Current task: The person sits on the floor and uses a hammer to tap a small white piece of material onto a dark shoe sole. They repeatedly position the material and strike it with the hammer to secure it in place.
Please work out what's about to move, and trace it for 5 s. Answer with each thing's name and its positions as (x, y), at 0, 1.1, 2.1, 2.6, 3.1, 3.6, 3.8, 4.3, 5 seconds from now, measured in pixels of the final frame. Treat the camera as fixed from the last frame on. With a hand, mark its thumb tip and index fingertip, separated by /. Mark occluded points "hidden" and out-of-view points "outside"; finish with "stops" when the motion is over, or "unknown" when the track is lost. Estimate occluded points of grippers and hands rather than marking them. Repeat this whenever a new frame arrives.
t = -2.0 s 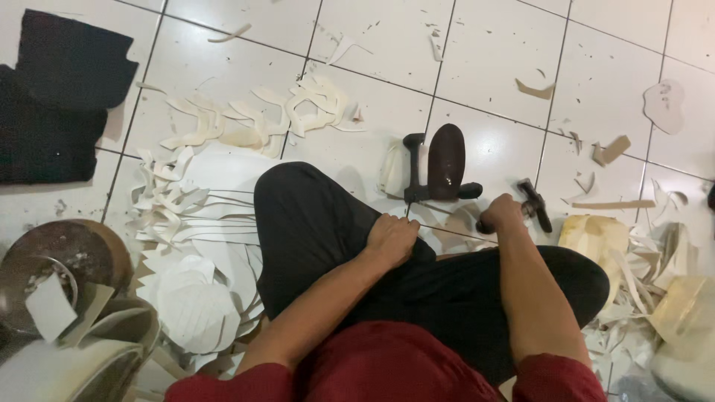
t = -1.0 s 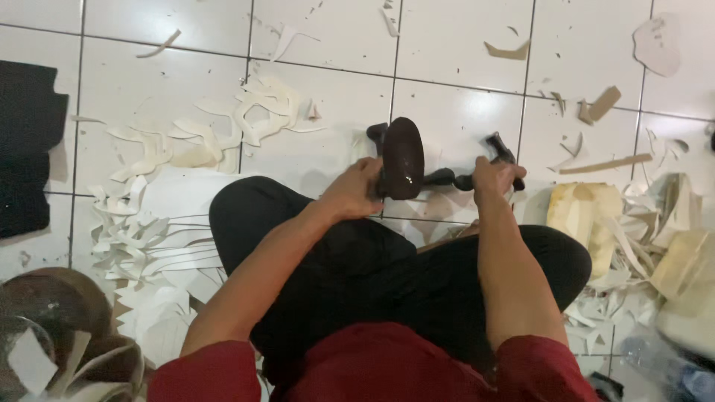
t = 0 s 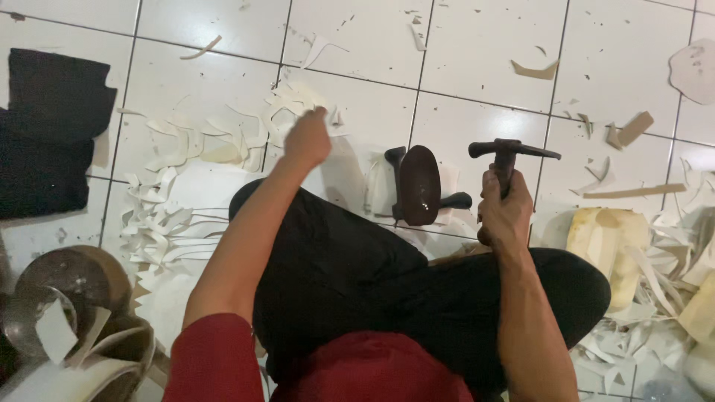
dark cobbler's hammer: (505, 163) (516, 156) (464, 210) (465, 209) (471, 206) (459, 204) (458, 202) (465, 200) (464, 195)
curved white strip of material: (302, 109) (318, 119) (426, 186) (427, 187) (422, 190) (426, 190) (427, 190) (431, 190) (421, 215)
left hand: (321, 135)/(324, 116) (311, 139)/(308, 110) (422, 189)/(425, 184) (425, 192)/(427, 188) (425, 189)/(428, 187) (422, 191)/(425, 189) (425, 191)/(419, 194) (428, 188)/(426, 189) (431, 190)/(426, 186)
right hand: (493, 173)/(490, 174) (502, 169)/(508, 161) (448, 227)/(469, 194) (451, 224)/(471, 190) (458, 219)/(477, 185) (453, 217)/(469, 185) (453, 217)/(468, 185) (456, 216)/(477, 185) (454, 210)/(474, 178)

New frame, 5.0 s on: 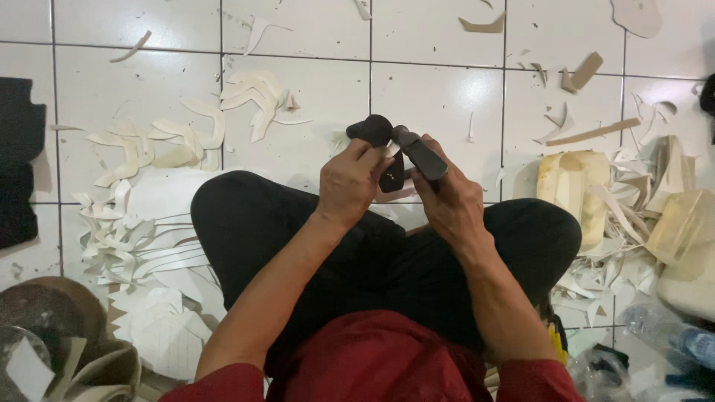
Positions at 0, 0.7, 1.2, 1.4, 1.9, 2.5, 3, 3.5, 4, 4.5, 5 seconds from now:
dark cobbler's hammer: (421, 155) (409, 166) (410, 167) (414, 166) (418, 158) (416, 164) (413, 166) (411, 170) (404, 170) (410, 172) (413, 175)
left hand: (390, 157)/(385, 154) (387, 159)/(376, 161) (386, 160)/(376, 165) (386, 161)/(374, 165) (387, 159)/(380, 158) (383, 162)/(375, 163) (382, 162)/(372, 164) (385, 164)/(373, 163) (382, 164)/(369, 167) (385, 161)/(374, 157) (386, 160)/(376, 161)
right hand: (415, 173)/(429, 137) (404, 178)/(410, 143) (403, 181)/(411, 146) (408, 182)/(421, 146) (413, 176)/(422, 139) (410, 177)/(419, 143) (405, 180)/(415, 145) (406, 181)/(412, 147) (400, 187)/(406, 152) (410, 186)/(415, 154) (406, 186)/(415, 156)

